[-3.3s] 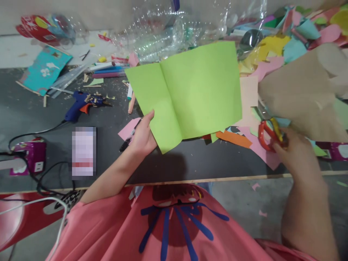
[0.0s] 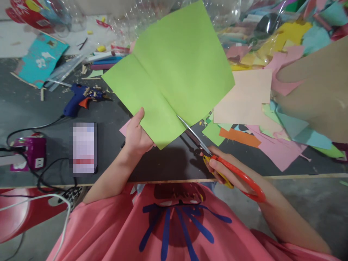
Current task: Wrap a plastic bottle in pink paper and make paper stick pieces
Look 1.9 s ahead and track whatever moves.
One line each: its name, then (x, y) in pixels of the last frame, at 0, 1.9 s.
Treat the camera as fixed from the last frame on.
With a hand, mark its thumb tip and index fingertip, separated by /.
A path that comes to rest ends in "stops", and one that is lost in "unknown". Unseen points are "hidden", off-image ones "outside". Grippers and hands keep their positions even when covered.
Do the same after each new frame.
large green paper sheet: (173, 76) (177, 87)
left hand: (142, 107)/(157, 102) (150, 112)/(158, 107)
right hand: (205, 161)/(211, 169) (206, 163)/(199, 162)

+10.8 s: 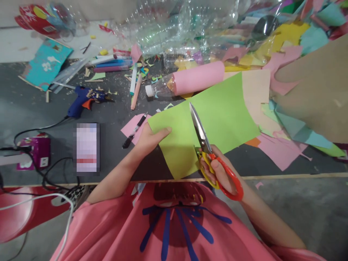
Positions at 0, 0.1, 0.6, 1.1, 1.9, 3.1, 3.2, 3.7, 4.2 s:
scissors with red and yellow handles: (208, 151) (213, 151) (235, 144) (251, 119) stops
small green paper strip: (177, 141) (177, 139) (168, 133) (171, 134) (178, 119) (180, 128) stops
left hand: (173, 128)/(169, 121) (171, 125)/(167, 118) (167, 118)/(164, 114) (168, 119)/(167, 115) (167, 109)/(174, 108) (178, 122)/(173, 112) (177, 122)/(173, 112) (176, 120)/(173, 112) (177, 120)/(172, 109)
right hand: (210, 161)/(198, 154) (213, 160)/(203, 154) (231, 149)/(232, 140) (257, 120)/(254, 112) (176, 129)/(176, 131) (183, 120)/(184, 121) (183, 121)/(185, 121) (182, 120)/(190, 123) (182, 118)/(193, 124)

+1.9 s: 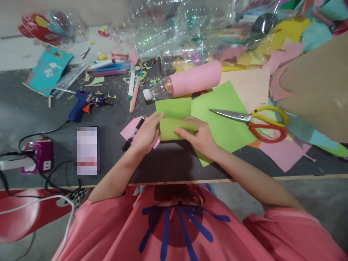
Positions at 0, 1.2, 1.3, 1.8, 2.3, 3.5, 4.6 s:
small green paper strip: (176, 122) (179, 130) stops
left hand: (165, 112)/(172, 111) (176, 125)/(171, 115) (175, 124)/(171, 114) (174, 123)/(171, 115) (174, 122)/(170, 111) (171, 121)/(174, 116) (171, 121)/(173, 116)
right hand: (174, 132)/(175, 133) (181, 123)/(182, 124) (180, 123)/(184, 123) (180, 122)/(189, 125) (180, 120)/(191, 126) (182, 119)/(191, 127) (182, 118)/(191, 126)

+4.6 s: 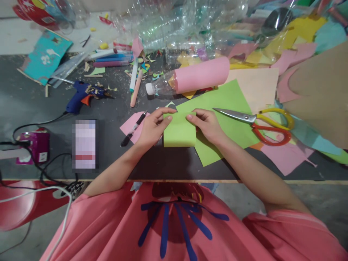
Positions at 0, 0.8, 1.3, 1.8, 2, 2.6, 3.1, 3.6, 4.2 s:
small green paper strip: (179, 129) (179, 141) (185, 115) (181, 111) (183, 109) (182, 108) (185, 105) stops
left hand: (173, 117)/(175, 113) (178, 128)/(181, 121) (170, 116)/(162, 101) (166, 110)/(159, 106) (171, 114)/(169, 115) (165, 113)/(167, 110) (168, 113)/(168, 112) (169, 115)/(170, 111) (171, 122)/(168, 97)
right hand: (185, 115)/(193, 124) (180, 126)/(185, 133) (198, 105)/(203, 116) (196, 106)/(202, 119) (198, 104)/(203, 118) (197, 105)/(201, 118) (200, 103)/(204, 116) stops

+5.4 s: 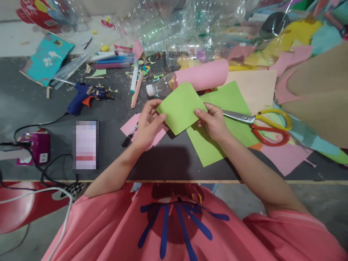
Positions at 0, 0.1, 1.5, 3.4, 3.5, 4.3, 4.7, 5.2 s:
scissors with red and yellow handles: (254, 122) (254, 122) (254, 122) hidden (259, 124) (245, 137) (239, 137) (240, 138)
small green paper strip: (181, 109) (182, 109) (186, 117) (181, 117) (181, 117) (185, 118) (188, 119) (188, 119)
left hand: (166, 114)/(164, 105) (165, 114)/(166, 111) (173, 121)/(172, 120) (174, 130)/(180, 110) (174, 131)/(179, 109) (176, 137)/(184, 114) (177, 139)/(187, 117) (175, 139)/(187, 117)
right hand: (194, 110)/(199, 116) (195, 108)/(200, 115) (195, 107)/(193, 105) unknown

